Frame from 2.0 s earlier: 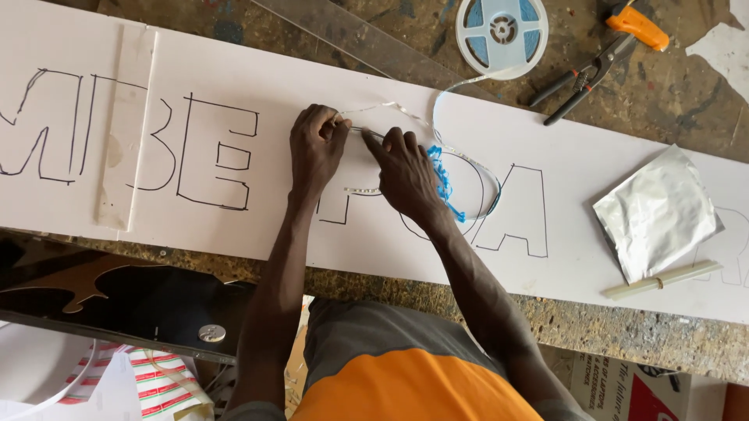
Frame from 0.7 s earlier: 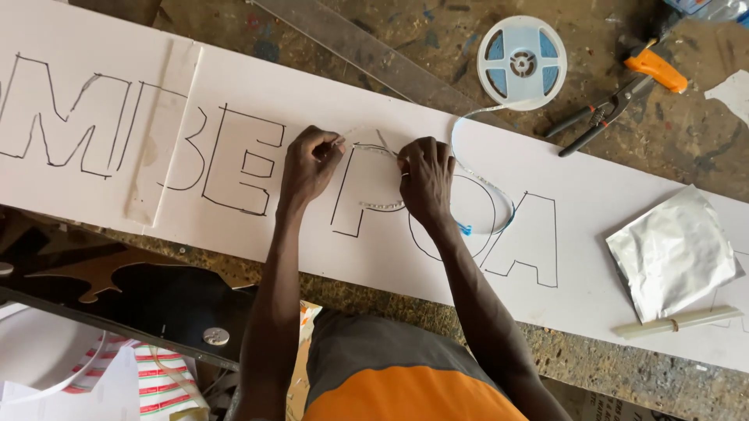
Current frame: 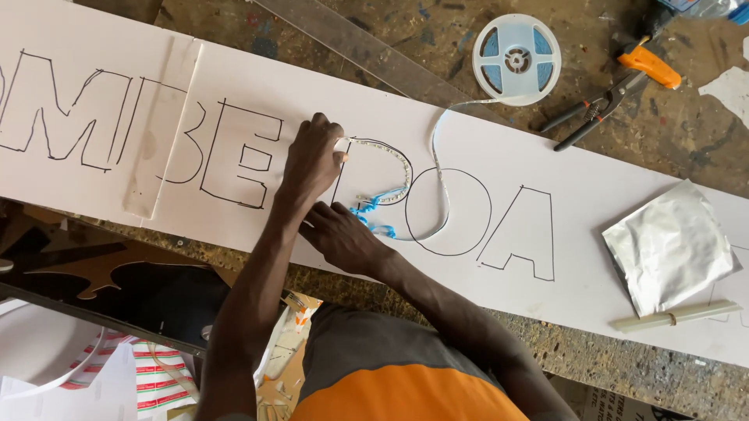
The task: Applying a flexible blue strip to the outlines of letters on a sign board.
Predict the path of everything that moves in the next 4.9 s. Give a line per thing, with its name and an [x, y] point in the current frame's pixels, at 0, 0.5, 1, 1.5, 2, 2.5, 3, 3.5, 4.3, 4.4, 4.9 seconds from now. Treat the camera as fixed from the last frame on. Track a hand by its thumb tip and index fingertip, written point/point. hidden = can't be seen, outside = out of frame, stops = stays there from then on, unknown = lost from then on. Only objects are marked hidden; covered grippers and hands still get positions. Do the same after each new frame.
white flexible LED strip: [357, 141] [353, 138] [337, 171] [348, 151] [349, 150] [349, 154] [341, 177] [339, 192] [344, 168] [344, 169] [334, 200]
curly blue backing tape: [371, 214] [384, 207] [378, 233] [361, 242] stops
left hand: [341, 160]/[341, 139] [337, 143]/[340, 136] [333, 141]/[338, 141] [345, 155]/[344, 155] [346, 166]/[347, 160] [347, 166]/[345, 160] [334, 206]/[330, 184] [324, 228]/[331, 211] [324, 227]/[333, 213] [325, 227]/[332, 214] [324, 245]/[323, 238]
right hand: [315, 235]/[304, 231] [383, 158]/[376, 142] [406, 145]/[396, 122] [356, 143]/[350, 146] [365, 152]/[353, 148] [354, 148]/[353, 146] [351, 148]/[353, 145] [366, 156]/[352, 152] [363, 192]/[335, 189] [360, 203]/[333, 200] [358, 222]/[330, 221]

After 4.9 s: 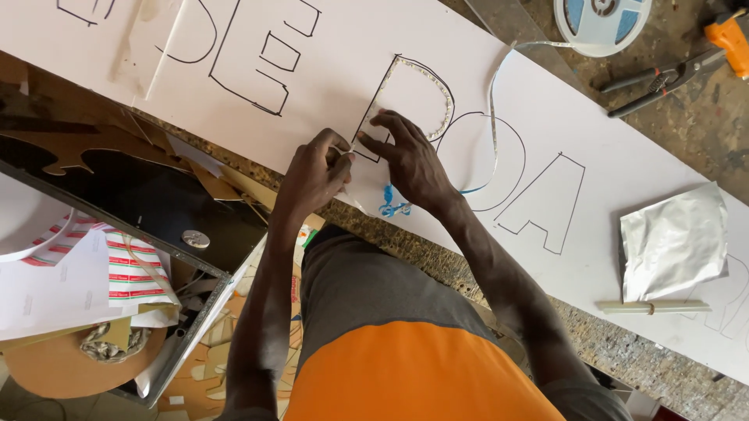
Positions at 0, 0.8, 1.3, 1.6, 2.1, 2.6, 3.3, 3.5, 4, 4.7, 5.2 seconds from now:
white flexible LED strip: [372, 112] [352, 158] [355, 151] [356, 148] [361, 137] [359, 141] [356, 151] [360, 150] [365, 149] [373, 157] [385, 160]
left hand: [352, 159]/[351, 152] [344, 167]/[342, 145] [337, 161]/[346, 156] [356, 127]/[361, 135] [366, 119]/[366, 118] [366, 118]/[368, 115] [358, 138]/[363, 129] [359, 146]/[359, 140] [354, 149]/[352, 149] [368, 157]/[352, 142] [371, 162]/[369, 161]
right hand: [390, 144]/[361, 135] [366, 173]/[349, 166] [358, 173]/[348, 173] [356, 173]/[350, 179] [356, 166]/[359, 179] [348, 172]/[352, 182] [368, 190]/[354, 170] [379, 177]/[363, 163] [381, 161]/[379, 155] [381, 160]/[389, 159] [403, 173]/[400, 166]

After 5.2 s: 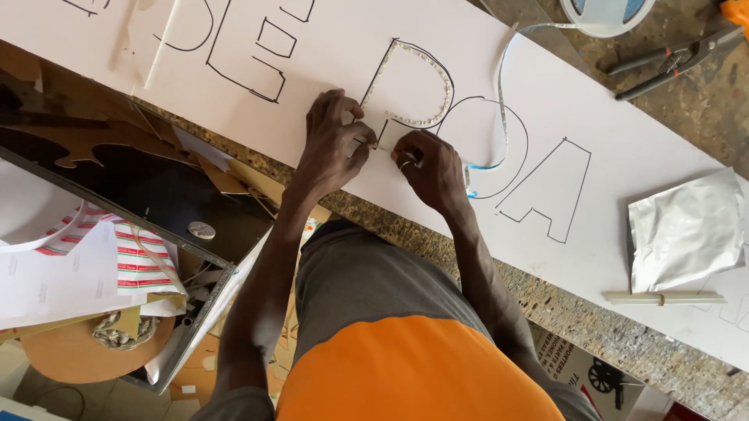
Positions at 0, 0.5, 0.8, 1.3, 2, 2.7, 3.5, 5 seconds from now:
white flexible LED strip: [383, 147] [380, 140] [379, 137] [383, 124] [385, 111] [396, 105] stops
curly blue backing tape: [470, 179] [480, 151] [476, 141] [445, 113] [406, 77] [426, 74] [435, 87] [439, 81]
left hand: [368, 150]/[366, 149] [369, 150]/[372, 148] [365, 143]/[372, 140] [357, 152]/[372, 146] [357, 154]/[377, 142] [384, 104]/[385, 96] [389, 101]/[394, 100] [385, 102]/[392, 102]
right hand: [401, 161]/[397, 153] [391, 128]/[388, 128] [388, 129]/[385, 128] [397, 110]/[390, 109] [402, 97]/[393, 99] [401, 97]/[393, 77] [415, 114]/[408, 110] [418, 114]/[400, 108]

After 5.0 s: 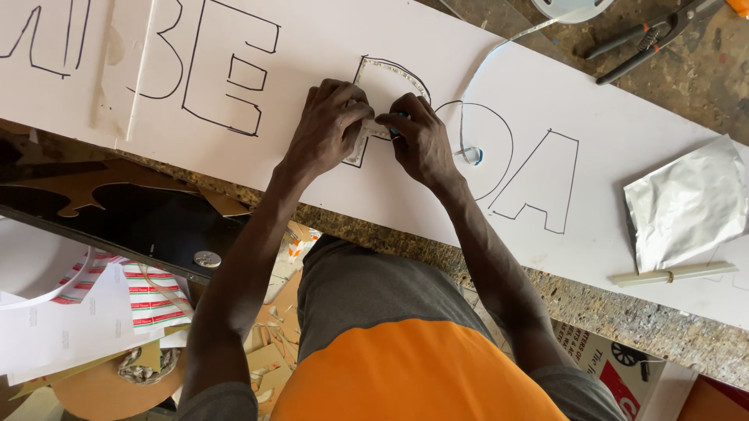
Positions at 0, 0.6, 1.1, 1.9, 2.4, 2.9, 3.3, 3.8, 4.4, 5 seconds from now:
white flexible LED strip: [377, 125] [399, 123] [409, 124] [415, 124] [419, 123] [420, 119] [419, 115] [415, 110] [422, 93] [448, 86]
curly blue backing tape: [398, 118] [449, 136] [505, 115] [557, 124] [567, 135] [563, 133] [560, 129] [559, 117] [579, 126] outside
left hand: [362, 120]/[369, 119] [356, 124]/[366, 126] [378, 143]/[389, 127] [406, 163]/[396, 122] [415, 167]/[406, 125] [423, 165]/[411, 122] [424, 164]/[418, 120] [426, 161]/[414, 118] [422, 94]/[426, 76] [429, 82]/[436, 65]
right hand: [397, 126]/[378, 124] [436, 132]/[421, 125] [476, 131]/[477, 95] [427, 121]/[423, 120] [429, 122]/[427, 114] [430, 117]/[431, 109] [430, 108]/[430, 102] [425, 103]/[424, 98] [440, 84]/[426, 81] [505, 114]/[504, 84]

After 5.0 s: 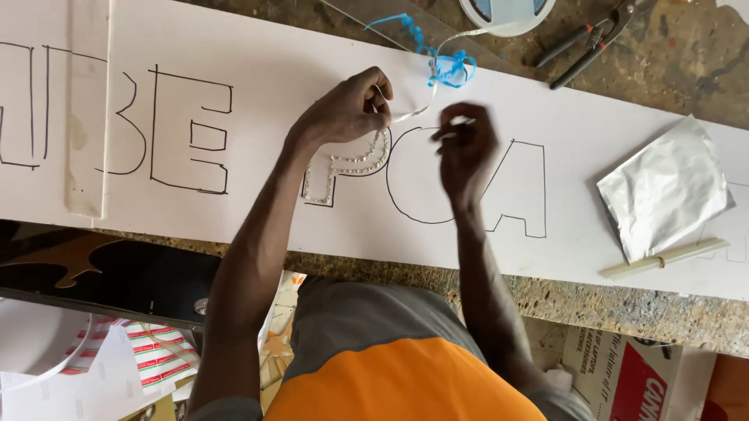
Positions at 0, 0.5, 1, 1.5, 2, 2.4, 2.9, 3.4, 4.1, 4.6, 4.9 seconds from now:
white flexible LED strip: [400, 118] [396, 122] [378, 104] [374, 118] stops
left hand: [381, 118]/[386, 101] [390, 124]/[389, 122] [373, 119]/[394, 60] [364, 114]/[377, 117] [357, 130]/[357, 121] [363, 110]/[358, 106] [360, 119]/[354, 117] [366, 117]/[363, 112] [370, 118]/[362, 111] [361, 115]/[356, 115] [360, 133]/[355, 127]
right hand: [458, 139]/[451, 113] [390, 153]/[382, 141] [376, 143]/[379, 142] [387, 141]/[378, 138] [382, 139]/[378, 136] [391, 145]/[381, 136] [393, 150]/[378, 143] [397, 138]/[379, 140] [386, 137]/[379, 128] [391, 159]/[372, 137] [391, 159]/[372, 137]

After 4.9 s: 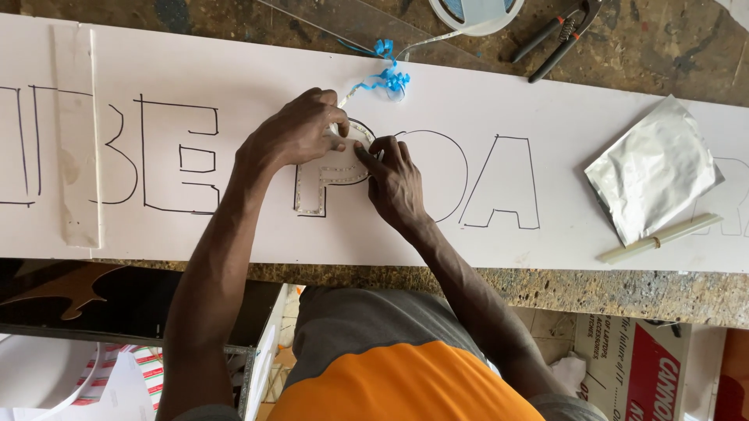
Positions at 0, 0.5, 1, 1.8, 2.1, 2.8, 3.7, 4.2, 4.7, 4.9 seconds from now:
white flexible LED strip: [351, 131] [352, 127] [352, 129] [326, 120] [334, 127] [326, 128] [323, 128] [316, 127] [311, 133] [302, 140]
curly blue backing tape: [387, 76] [387, 76] [387, 76] [387, 76] [387, 76] [387, 76] [387, 76] [387, 76] [316, 100] [274, 31]
left hand: [344, 145]/[338, 140] [355, 133]/[341, 131] [345, 134]/[337, 131] [308, 136]/[307, 114] [320, 115]/[320, 122] [310, 124]/[304, 123] [301, 130]/[305, 112] [301, 130]/[303, 120] [285, 139]/[287, 138] [284, 151]/[288, 154]
right hand: [376, 167]/[356, 148] [380, 168]/[356, 148] [374, 161]/[358, 143] [372, 164]/[353, 142] [370, 163]/[352, 144] [355, 145]/[341, 136] [360, 165]/[335, 139] [354, 166]/[322, 131] [370, 119]/[354, 79] [295, 36]/[296, 28]

